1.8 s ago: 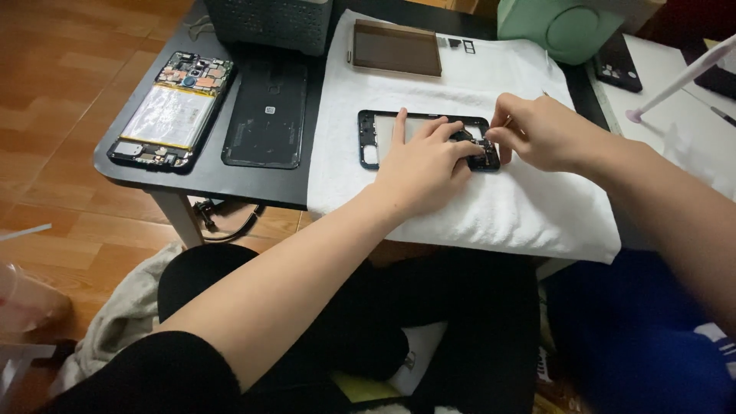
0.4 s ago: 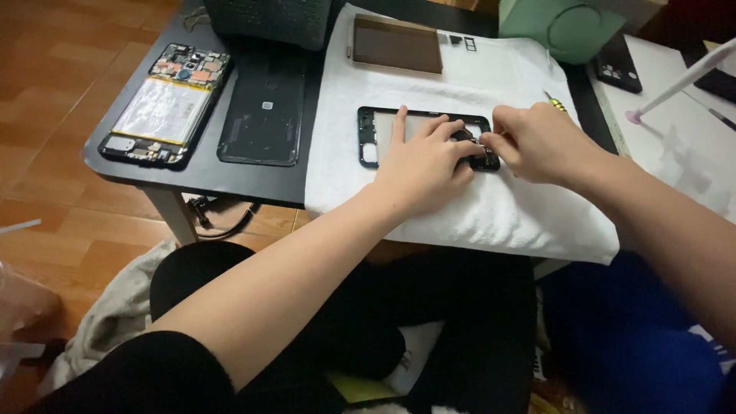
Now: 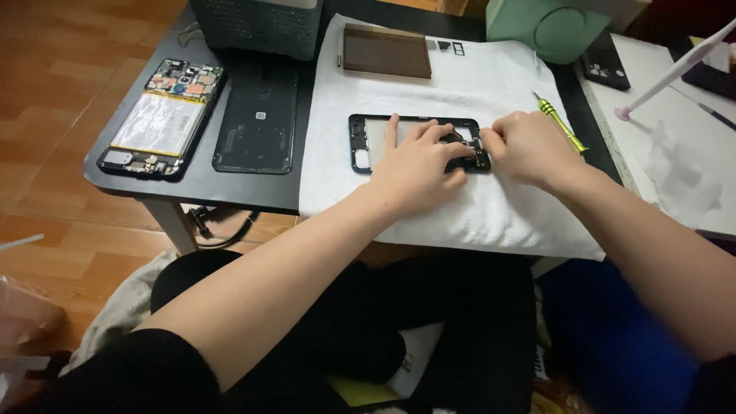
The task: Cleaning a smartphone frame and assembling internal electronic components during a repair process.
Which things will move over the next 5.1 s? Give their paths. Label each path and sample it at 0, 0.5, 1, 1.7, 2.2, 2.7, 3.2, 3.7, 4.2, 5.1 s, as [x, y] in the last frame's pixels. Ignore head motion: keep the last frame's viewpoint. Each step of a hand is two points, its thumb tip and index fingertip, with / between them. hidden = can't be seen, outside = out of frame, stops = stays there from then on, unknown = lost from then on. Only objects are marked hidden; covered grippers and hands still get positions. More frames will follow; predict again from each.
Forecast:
thin silver screwdriver bit: hidden [525, 136] [525, 143] [530, 144] [543, 132] [508, 109] [502, 101] [496, 115] stops
left hand: [460, 175]/[467, 155] [412, 58]/[415, 55] [412, 69]/[424, 76] [423, 79]/[419, 83] [447, 88]/[446, 90] [475, 107]/[458, 98] [454, 131]/[464, 111] [465, 131]/[461, 111] stops
right hand: [481, 134]/[504, 158] [523, 127]/[522, 155] [518, 135]/[518, 161] [517, 143]/[519, 146] [530, 135]/[535, 130] [503, 102]/[498, 109] [491, 89]/[488, 103] [488, 103]/[483, 118] stops

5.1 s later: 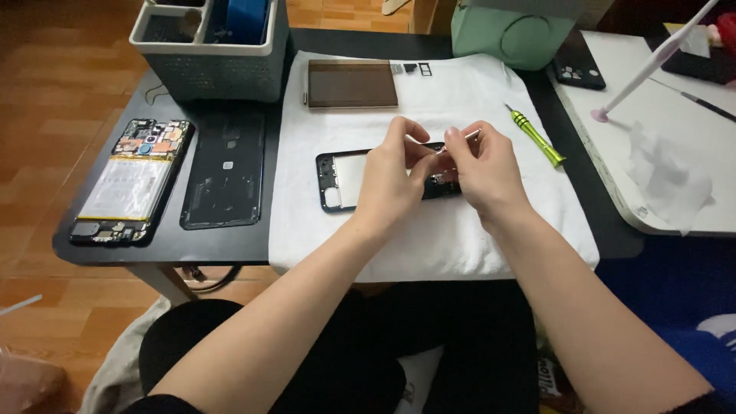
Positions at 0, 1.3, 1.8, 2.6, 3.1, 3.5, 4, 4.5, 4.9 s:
thin silver screwdriver bit: [462, 140] [471, 138] [467, 142] [456, 133] [462, 154] [452, 156] [444, 157] [441, 157] [436, 157]
left hand: [434, 161]/[423, 141] [438, 170]/[434, 142] [441, 171]/[434, 147] [426, 167]/[424, 138] [395, 169]/[400, 150] [405, 183]/[412, 174] stops
right hand: [450, 130]/[450, 148] [452, 131]/[455, 145] [449, 133]/[453, 149] [436, 127]/[442, 140] [442, 150]/[449, 159] [435, 157]/[441, 164] [427, 158]/[434, 165] [423, 162]/[431, 166] [428, 169]/[435, 174]

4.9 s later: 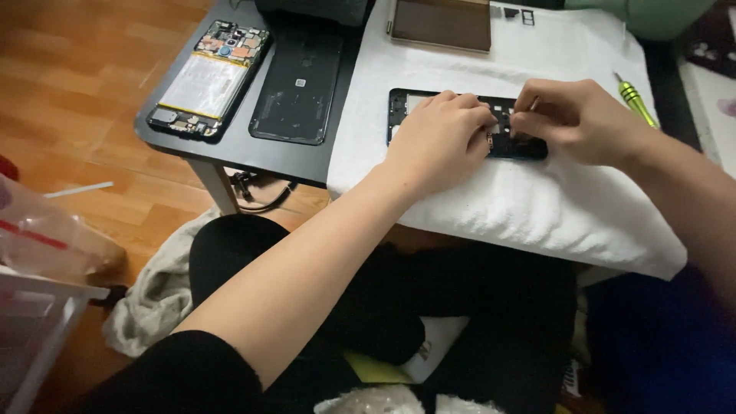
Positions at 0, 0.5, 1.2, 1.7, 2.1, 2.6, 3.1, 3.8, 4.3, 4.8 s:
right hand: [514, 123]/[521, 130] [511, 124]/[516, 134] [504, 128]/[517, 135] [512, 130]/[521, 134] [509, 130]/[531, 138] [519, 113]/[532, 127] [538, 133]/[547, 134] [535, 130]/[539, 130] [519, 129]/[549, 142] [536, 131]/[543, 127]

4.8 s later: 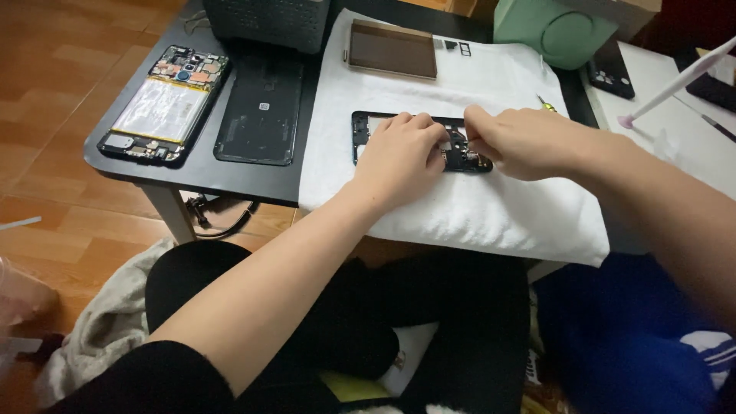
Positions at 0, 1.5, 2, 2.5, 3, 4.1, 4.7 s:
black phone midframe with silver plate: [422, 141] [425, 145] [427, 146] [433, 139] [431, 125] [418, 141] [424, 146]
phone body with exposed battery and circuit board: [164, 107] [181, 102] [173, 107] [167, 102] [277, 100] [414, 145] [422, 150]
left hand: [436, 156]/[442, 144] [203, 120]/[140, 79] [209, 129]/[142, 101] [173, 96]/[150, 103] [280, 100]/[270, 78] [425, 121]/[423, 119] [431, 123]/[428, 135]
right hand: [480, 144]/[485, 141] [478, 151]/[483, 133] [471, 179]/[480, 117] [478, 177]/[490, 111] [498, 140]/[491, 116] [466, 94]/[474, 82] [470, 77]/[469, 101]

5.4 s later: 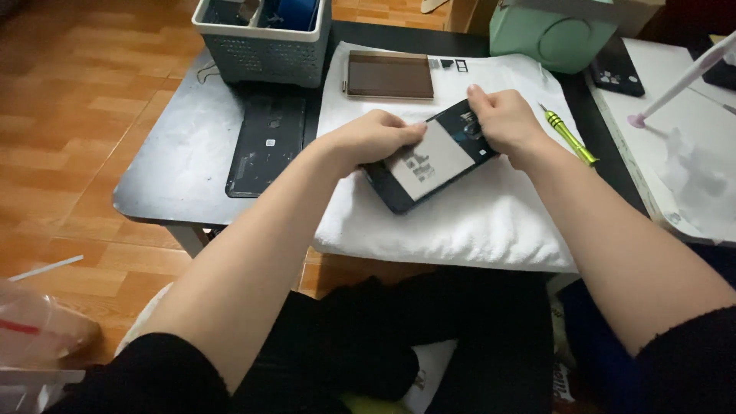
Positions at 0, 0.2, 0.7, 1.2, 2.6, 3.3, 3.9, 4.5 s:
black phone midframe with silver plate: [431, 155] [442, 139] [439, 134] [435, 124] [434, 153] [444, 143] [427, 127] [425, 130]
phone body with exposed battery and circuit board: [431, 159] [442, 142] [439, 137] [435, 128] [434, 156] [444, 146] [427, 128] [425, 133]
left hand: [440, 131]/[421, 149] [401, 104]/[383, 138] [395, 89]/[380, 124] [414, 113]/[394, 138] [385, 95]/[393, 128] [435, 198]/[439, 114] [414, 139]/[410, 129] [412, 115]/[422, 107]
right hand: [476, 92]/[476, 123] [504, 93]/[495, 124] [519, 97]/[499, 121] [495, 93]/[494, 114] [390, 78]/[411, 133] [435, 102]/[456, 145] [447, 128]/[432, 129] [431, 128]/[438, 123]

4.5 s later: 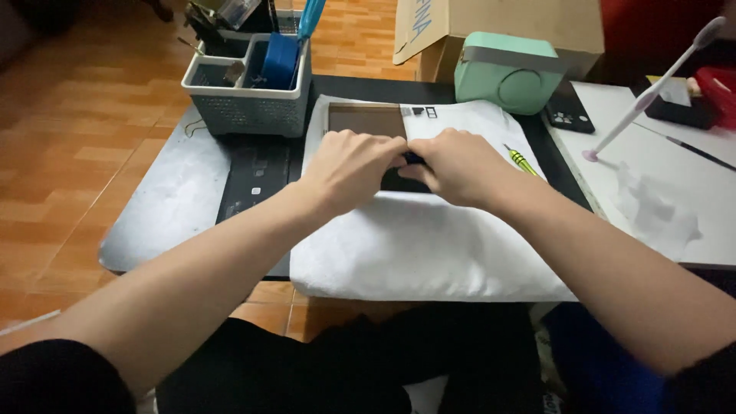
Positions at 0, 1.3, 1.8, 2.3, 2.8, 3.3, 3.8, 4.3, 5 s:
black phone midframe with silver plate: [403, 173] [396, 175] [399, 177] [391, 182] [397, 190] [398, 182] [400, 181] [396, 180] [420, 172]
phone body with exposed battery and circuit board: [403, 175] [396, 177] [399, 180] [391, 184] [397, 193] [398, 184] [400, 183] [396, 182] [420, 174]
left hand: [390, 159]/[399, 152] [374, 208]/[391, 138] [370, 215]/[376, 152] [367, 220]/[372, 154] [368, 228]/[365, 170] [401, 217]/[401, 154] [415, 210]/[399, 157] [428, 212]/[421, 163] [397, 208]/[406, 146]
right hand: [408, 170]/[414, 165] [422, 195]/[399, 139] [417, 221]/[401, 137] [403, 218]/[396, 154] [446, 219]/[415, 161] [418, 219]/[409, 145] [450, 191]/[433, 146] [421, 212]/[439, 129] [487, 134]/[467, 157]

